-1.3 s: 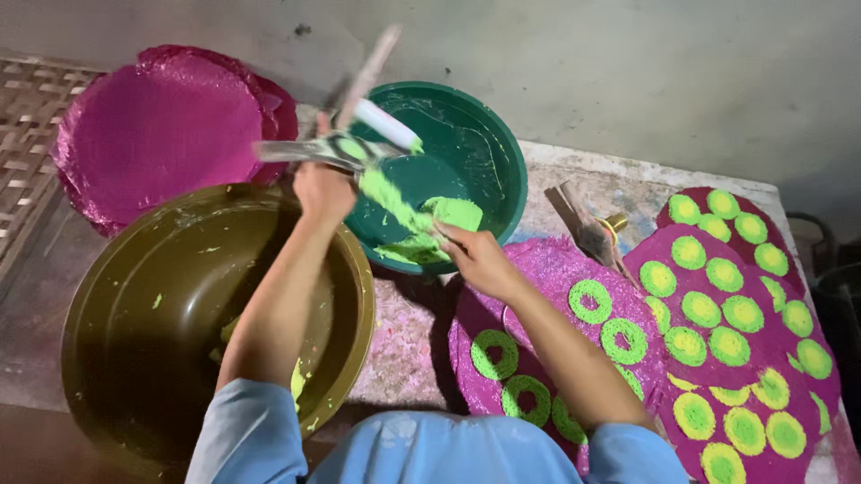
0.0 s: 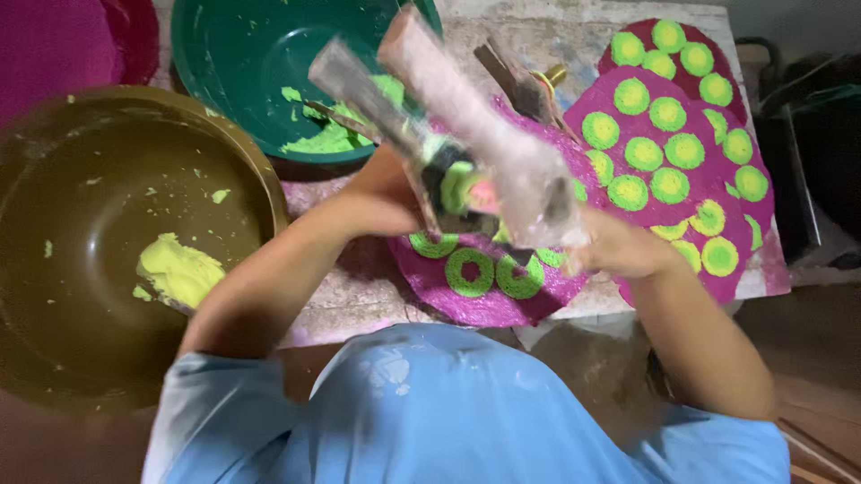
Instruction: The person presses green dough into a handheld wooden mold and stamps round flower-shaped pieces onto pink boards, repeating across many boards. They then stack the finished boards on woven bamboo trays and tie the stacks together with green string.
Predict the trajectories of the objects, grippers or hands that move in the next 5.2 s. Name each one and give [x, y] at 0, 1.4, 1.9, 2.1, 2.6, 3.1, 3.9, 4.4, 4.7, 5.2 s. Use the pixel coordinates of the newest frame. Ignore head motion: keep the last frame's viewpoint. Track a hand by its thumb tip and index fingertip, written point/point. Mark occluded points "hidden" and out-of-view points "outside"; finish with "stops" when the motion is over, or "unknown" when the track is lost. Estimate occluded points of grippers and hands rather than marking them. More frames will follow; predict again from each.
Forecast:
wooden dough press with brass nozzle (green dough): [478, 181] [527, 219] [514, 231] [504, 216] [503, 213] [479, 212] [623, 228] [597, 231] [529, 228] [459, 203]
thin white ring mold: [458, 235] [458, 235] [458, 235] [458, 235] [458, 235] [462, 231] [468, 225] [415, 214] stops
left hand: [467, 230]/[476, 182] [393, 247]/[348, 213] [425, 155]/[438, 143] [404, 136]/[427, 135] [411, 137]/[432, 144] [397, 127]/[412, 139] [465, 265]/[474, 193] [399, 206]/[391, 152] [375, 242]/[358, 194] [324, 122]/[358, 141]
right hand: [559, 277]/[513, 185] [569, 275]/[534, 251] [582, 256]/[559, 285] [562, 239]/[574, 292] [545, 229]/[551, 276] [518, 232]/[519, 265] [684, 277]/[602, 270] [653, 270]/[610, 259] [593, 261]/[550, 265] [508, 207]/[516, 253]

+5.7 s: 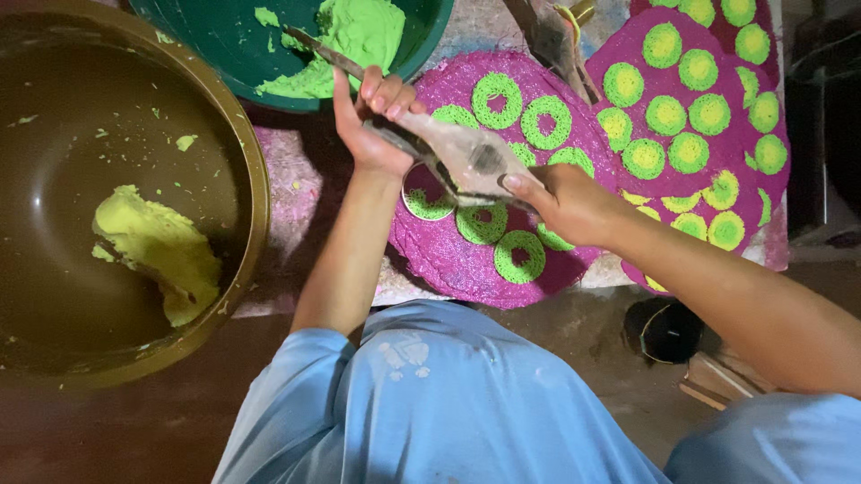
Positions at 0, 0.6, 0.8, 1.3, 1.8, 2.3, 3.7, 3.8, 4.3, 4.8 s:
wooden dough press with brass nozzle (green dough): [468, 161] [454, 176] [513, 164] [608, 182] [609, 88] outside outside outside hidden hidden
wooden dough press with brass nozzle (yellow dough): [554, 38] [554, 38] [554, 38] [554, 38] [554, 38] [554, 38] [199, 335] [118, 389] [19, 374] outside
thin white ring mold: [429, 192] [429, 192] [429, 192] [435, 195] [364, 172] [323, 250] stops
left hand: [330, 70]/[364, 99] [322, 76]/[356, 107] [398, 102]/[433, 98] [435, 229]/[439, 148] [374, 221]/[355, 136] [352, 284]/[312, 226] [206, 338]/[225, 293] [137, 416]/[156, 362] outside outside/[19, 267]
right hand: [509, 180]/[520, 203] [494, 192]/[502, 215] [564, 191]/[555, 208] [636, 230]/[574, 219] [615, 134]/[581, 154] outside [264, 360]/[236, 294] [169, 393]/[106, 322] [46, 402]/[102, 348] outside

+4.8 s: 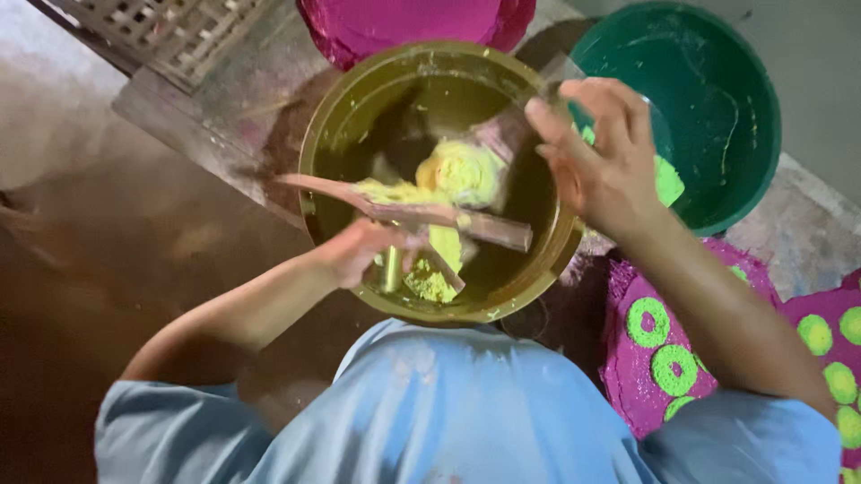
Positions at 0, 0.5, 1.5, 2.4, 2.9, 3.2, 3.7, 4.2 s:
wooden dough press with brass nozzle (yellow dough): [437, 202] [367, 196] [375, 142] [432, 184] [368, 133] [394, 133] [387, 145] [340, 204]
wooden spatula with yellow dough: [441, 266] [444, 241] [451, 184] [500, 184] [484, 190] [449, 196] [481, 177] [450, 207]
left hand: [409, 243]/[424, 235] [354, 241]/[361, 224] [393, 205]/[405, 183] [457, 244]/[464, 211] [410, 132]/[400, 90] [408, 141]/[354, 65] [378, 153]/[364, 91] [373, 197]/[327, 162]
right hand: [561, 157]/[552, 129] [478, 233]/[476, 221] [469, 221]/[462, 181] [487, 194]/[504, 147] [509, 222]/[495, 194] [463, 219]/[461, 194] [533, 195]/[509, 191] [517, 218]/[475, 208]

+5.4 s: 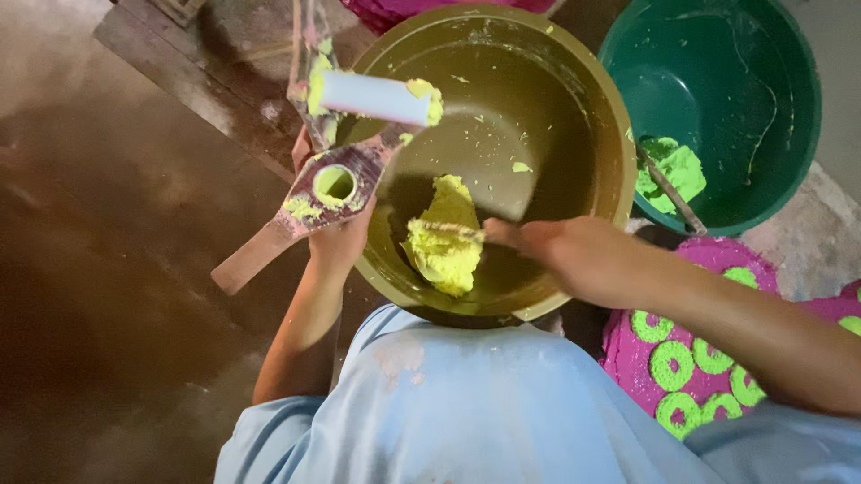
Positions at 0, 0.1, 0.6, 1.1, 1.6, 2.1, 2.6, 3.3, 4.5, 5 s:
wooden dough press with brass nozzle (yellow dough): [336, 172] [337, 178] [339, 194] [339, 204] [351, 210] [361, 200] [404, 199] [452, 191] [418, 141] [386, 158]
wooden spatula with yellow dough: [457, 231] [470, 207] [453, 236] [478, 262] [505, 205] [449, 245] [531, 258] [469, 207] [487, 174] [460, 187]
left hand: [371, 185]/[362, 174] [371, 191]/[360, 178] [378, 205]/[373, 198] [375, 223]/[371, 215] [387, 224]/[383, 208] [406, 183]/[372, 144] [430, 204]/[412, 151] [447, 219]/[459, 153] [410, 142]/[379, 82] [410, 186]/[411, 114]
right hand: [544, 258]/[490, 229] [556, 236]/[537, 214] [490, 261]/[462, 240] [532, 281]/[501, 251] [557, 214]/[535, 199] [488, 256]/[452, 237] [595, 283]/[568, 260] [530, 248]/[529, 236] [520, 199]/[527, 202] [606, 246]/[561, 200]

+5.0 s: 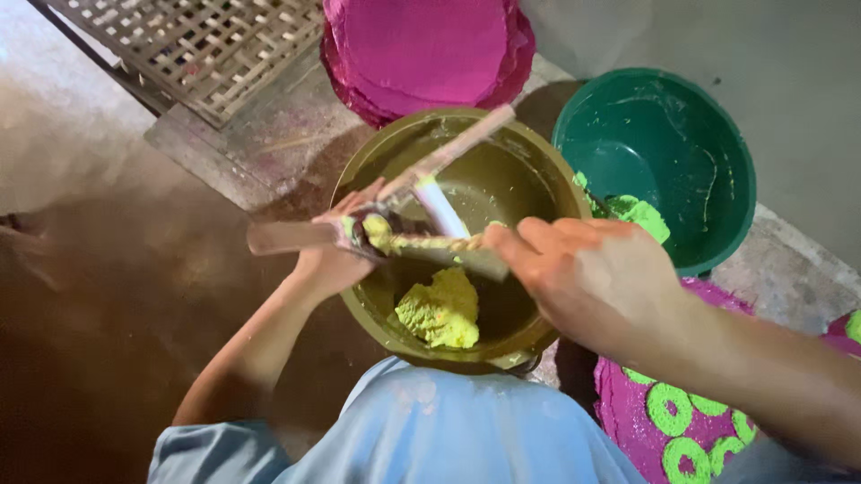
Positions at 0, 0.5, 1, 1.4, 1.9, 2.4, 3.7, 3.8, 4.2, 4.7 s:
wooden dough press with brass nozzle (yellow dough): [374, 223] [364, 210] [583, 330] [726, 474] outside outside [765, 439] [782, 456] [764, 455] outside
wooden spatula with yellow dough: [433, 242] [433, 238] [441, 315] [447, 375] stops
left hand: [395, 244]/[392, 188] [380, 221]/[381, 193] [533, 363]/[557, 339] [676, 478]/[674, 438] outside [814, 425]/outside [727, 331]/[755, 335] [737, 340]/[762, 346] [718, 333]/[738, 350] [772, 398]/[792, 412]
right hand: [541, 276]/[501, 242] [501, 282]/[477, 240] [762, 349]/[731, 247] outside outside outside outside/[746, 476] outside outside outside

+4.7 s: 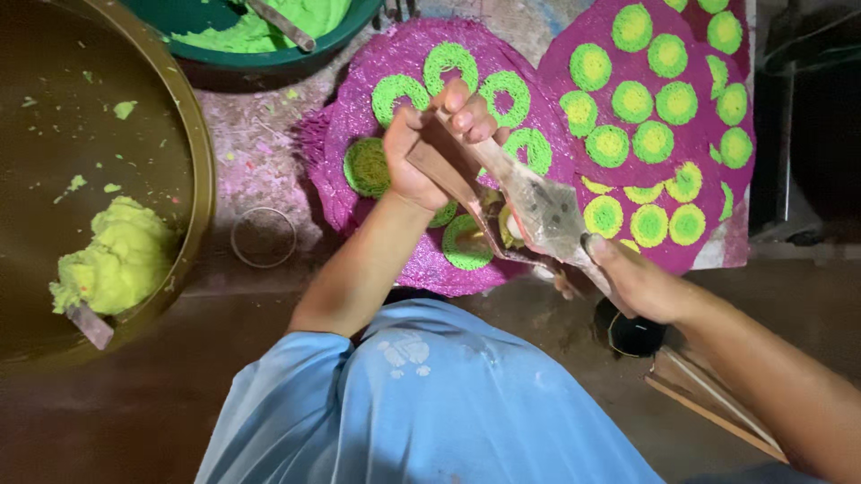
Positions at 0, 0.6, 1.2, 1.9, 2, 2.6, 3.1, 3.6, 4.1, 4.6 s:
wooden dough press with brass nozzle (yellow dough): [531, 218] [529, 212] [571, 193] [595, 130] [589, 124] [536, 115] [515, 113] [564, 69] [539, 51] [485, 18]
left hand: [417, 111]/[447, 114] [440, 102]/[469, 115] [488, 69]/[512, 98] outside/[541, 17] outside/[530, 21] outside outside/[442, 11] outside outside outside
right hand: [597, 240]/[559, 269] [572, 238]/[561, 266] [615, 225]/[594, 250] [643, 165]/[623, 199] [625, 161]/[610, 193] [585, 148]/[559, 191] [553, 142]/[552, 174] [612, 101]/[597, 132] [579, 85]/[569, 116] [528, 51]/[522, 68]

